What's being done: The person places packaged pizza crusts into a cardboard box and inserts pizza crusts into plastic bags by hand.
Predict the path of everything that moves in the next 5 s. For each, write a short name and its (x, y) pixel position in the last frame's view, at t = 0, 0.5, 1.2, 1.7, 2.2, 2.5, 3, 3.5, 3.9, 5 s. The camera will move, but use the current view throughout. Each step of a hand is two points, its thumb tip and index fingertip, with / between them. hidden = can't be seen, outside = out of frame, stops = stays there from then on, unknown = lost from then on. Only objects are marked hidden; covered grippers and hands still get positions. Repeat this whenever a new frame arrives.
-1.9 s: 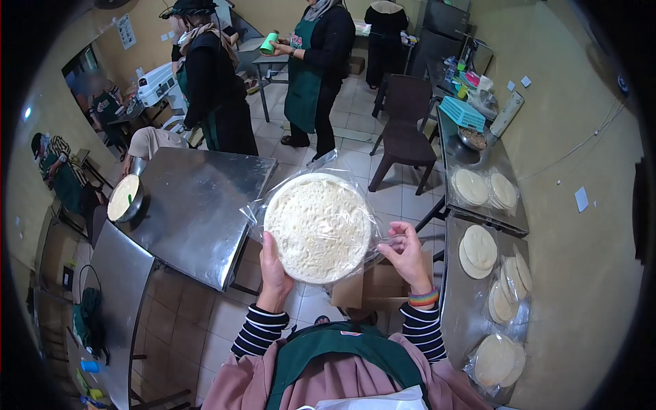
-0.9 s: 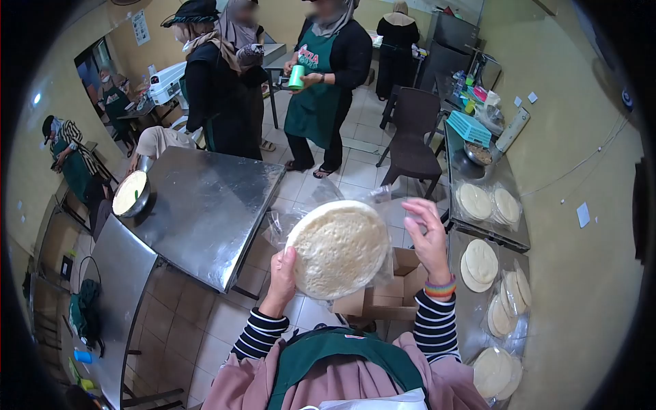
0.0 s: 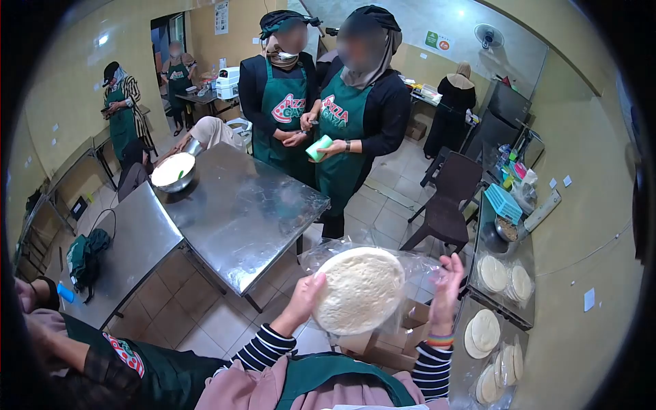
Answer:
round pizza crust: (358, 290) (355, 301) (359, 303) (382, 328) (450, 348) (503, 326) (489, 332) stops
clear plastic bag: (369, 285) (366, 297) (370, 297) (403, 320) (437, 315) (435, 310) (459, 307) (567, 315) (557, 319) (518, 232)
left hand: (324, 276)/(337, 277) (325, 278)/(336, 282) (340, 285)/(350, 287) (374, 295)/(380, 310) (417, 297)/(418, 304) (422, 305)/(420, 306) (439, 313)/(439, 296) (560, 344)/(568, 339) (573, 351)/(575, 340) (564, 275)/(570, 261)
right hand: (430, 282)/(446, 263) (423, 298)/(425, 294) (418, 314)/(413, 308) (416, 344)/(417, 332) (476, 363)/(476, 354) (503, 340)/(511, 335) (500, 364)/(506, 362) (508, 363)/(507, 365) (577, 330)/(571, 335) (575, 320)/(582, 314)

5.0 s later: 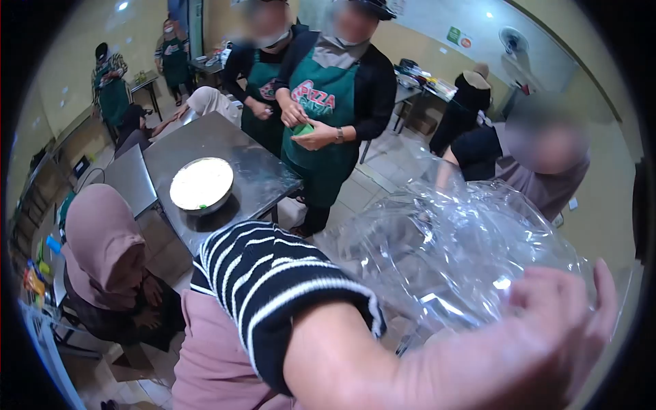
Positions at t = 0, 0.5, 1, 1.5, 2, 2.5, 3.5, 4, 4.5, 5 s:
round pizza crust with browned base: hidden (497, 346) (463, 368) (408, 335) (394, 351) (411, 343) (388, 330) (392, 327) (375, 331) (425, 343)
clear plastic bag: (451, 251) (457, 291) (458, 311) hidden hidden hidden hidden hidden hidden (407, 325)
clear plastic bag: hidden (494, 338) (467, 365) (422, 333) (411, 352) (426, 342) (403, 334) (403, 329) (404, 336) (407, 325)
left hand: (516, 346)/(535, 324) (584, 242)/(586, 240) (451, 311)/(456, 316) (403, 318)/(409, 316) (408, 346)/(411, 339) (389, 327)/(404, 328) (394, 287)/(398, 302) (405, 303)/(407, 309) (392, 298)/(389, 316) (394, 295)/(391, 307)
right hand: (540, 377)/(551, 371) (543, 370)/(552, 365) (522, 383)/(528, 371) (476, 354)/(490, 342) (445, 331)/(445, 326) (490, 321)/(486, 321) (471, 360)/(471, 358) (443, 349)/(441, 342) (418, 359)/(421, 345) (456, 374)/(456, 365)

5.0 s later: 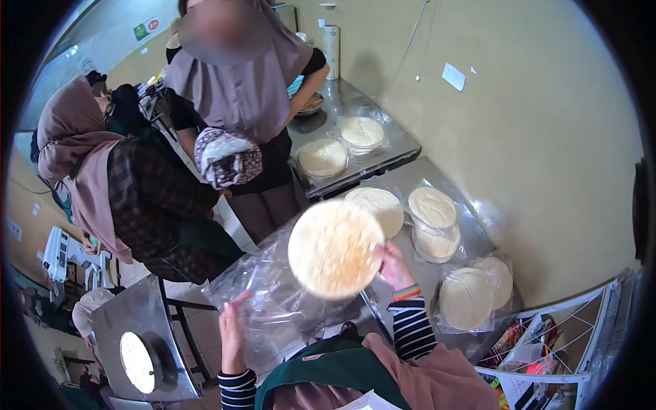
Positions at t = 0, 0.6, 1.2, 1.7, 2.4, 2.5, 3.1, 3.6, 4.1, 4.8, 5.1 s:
round pizza crust with browned base: (335, 249) (374, 216) stops
round pizza crust: (433, 207) (433, 207) (432, 206) (407, 193) (285, 280) (280, 287) (265, 306) (269, 300) (277, 303) (273, 310) (283, 316)
clear plastic bag: (272, 292) (276, 277) (308, 294) (293, 265) hidden hidden hidden hidden hidden hidden hidden
clear plastic bag: hidden hidden (432, 206) (413, 184) (284, 275) (277, 281) (253, 307) (261, 298) (273, 292) (264, 309) (280, 306)
left hand: (225, 303)/(249, 297) (255, 301)/(243, 297) (275, 316)/(286, 312) (271, 282)/(280, 275) (235, 290)/(254, 276) (233, 296)/(251, 284) (218, 311)/(237, 301) (226, 311)/(246, 300) (248, 317)/(253, 302) (234, 322)/(248, 308) (240, 321)/(258, 312)
right hand: (376, 247)/(369, 239) (411, 221)/(416, 211) (429, 215)/(431, 213) (458, 179)/(456, 180) (345, 216)/(343, 195) (313, 226)/(309, 202) (279, 251)/(280, 248) (334, 220)/(328, 206) (329, 249)/(327, 253) (341, 268)/(337, 260) (342, 284)/(333, 274)

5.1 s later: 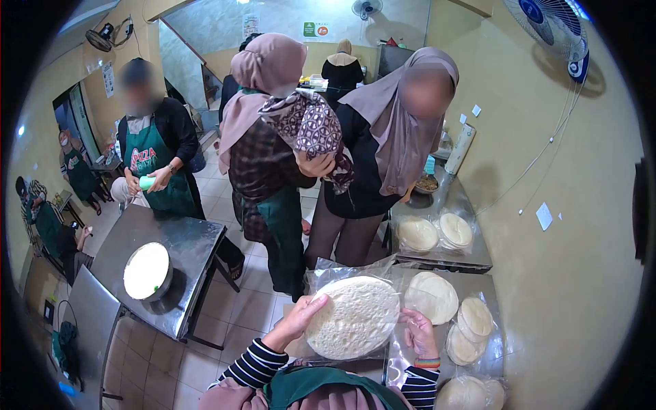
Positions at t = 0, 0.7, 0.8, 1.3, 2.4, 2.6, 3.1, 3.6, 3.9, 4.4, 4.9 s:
round pizza crust: (353, 318) (367, 347) (368, 348) (445, 281) (457, 274) stops
round pizza crust: (476, 317) (476, 317) (476, 317) (476, 317) (505, 283) (504, 281) (491, 299) (488, 277) (445, 251) (427, 273) (418, 244)
clear plastic bag: hidden hidden hidden (362, 309) (421, 266) (428, 234) (370, 304) (389, 290) hidden hidden hidden
clear plastic bag: (355, 310) (376, 333) (376, 333) (367, 307) hidden hidden hidden hidden hidden hidden hidden
clear plastic bag: hidden hidden hidden hidden (506, 280) (504, 280) (491, 296) (490, 274) (451, 246) (437, 262) (425, 240)
left hand: (325, 297)/(337, 302) (346, 314)/(354, 324) (352, 317)/(358, 326) (338, 308)/(337, 304) (410, 275)/(416, 255) (431, 262)/(439, 245) (383, 320)/(379, 319) (414, 290)/(406, 291) (438, 255)/(430, 254) (418, 261)/(414, 263) (403, 261)/(403, 252)
right hand: (408, 321)/(402, 312) (407, 344)/(402, 333) (407, 342)/(402, 332) (453, 298)/(459, 289) (522, 278)/(523, 280) (525, 275)/(525, 278) (513, 290)/(514, 294) (515, 274)/(515, 276) (483, 258)/(481, 256) (458, 234)/(454, 223) (446, 240)/(441, 235)

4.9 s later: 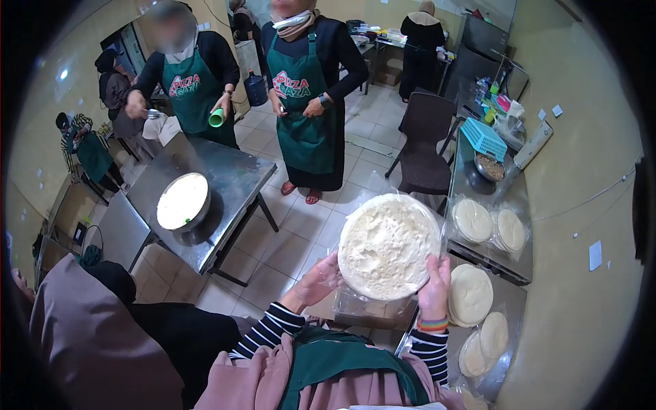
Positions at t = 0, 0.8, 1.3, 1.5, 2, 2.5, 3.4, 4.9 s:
round pizza crust: (390, 247) (325, 267) (311, 269) (323, 261) (309, 261) (300, 249) (313, 274) (431, 309)
clear plastic bag: (390, 247) (323, 265) (313, 262) (325, 255) (314, 261) (308, 249) (312, 258) (290, 261)
left hand: (314, 266)/(353, 251) (285, 242)/(309, 237) (270, 232)/(293, 235) (281, 228)/(305, 230) (271, 218)/(294, 218) (265, 212)/(286, 213) (283, 223)/(302, 235) (275, 243)/(285, 234)
right hand: (430, 257)/(430, 247) (373, 238)/(379, 217) (369, 238)/(371, 240) (382, 240)/(394, 229) (381, 262)/(382, 259) (363, 252)/(368, 244) (339, 286)/(343, 277) (500, 361)/(507, 365)

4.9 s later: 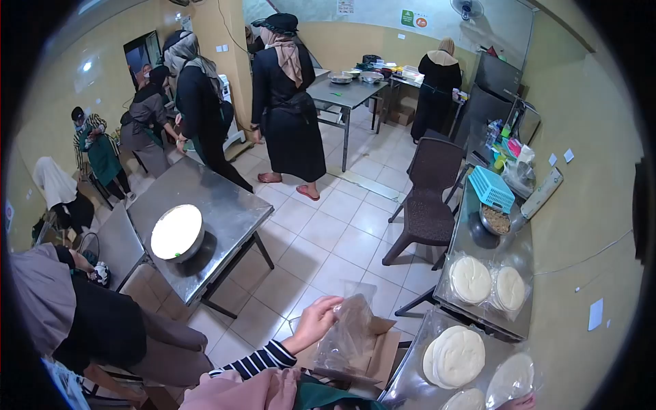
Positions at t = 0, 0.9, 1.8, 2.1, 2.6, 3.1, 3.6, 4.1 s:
round pizza crust: (511, 380) (302, 282) (276, 332) (289, 316) (307, 344) (351, 361) (422, 373) (471, 359)
clear plastic bag: (511, 378) (287, 284) (251, 322) (285, 316) (315, 344) (356, 362) (383, 369) (360, 342)
left hand: (331, 310)/(342, 300) (260, 289)/(275, 276) (230, 288)/(254, 301) (239, 280)/(263, 292) (268, 303)/(288, 310) (345, 336)/(352, 344) (367, 345)/(373, 344) (344, 339)/(341, 322)
right hand: (529, 392)/(533, 394) (359, 293)/(367, 283) (294, 310)/(295, 311) (357, 310)/(367, 294) (385, 345)/(383, 346) (399, 373)/(396, 365) (439, 392)/(440, 383) (451, 396)/(463, 393)

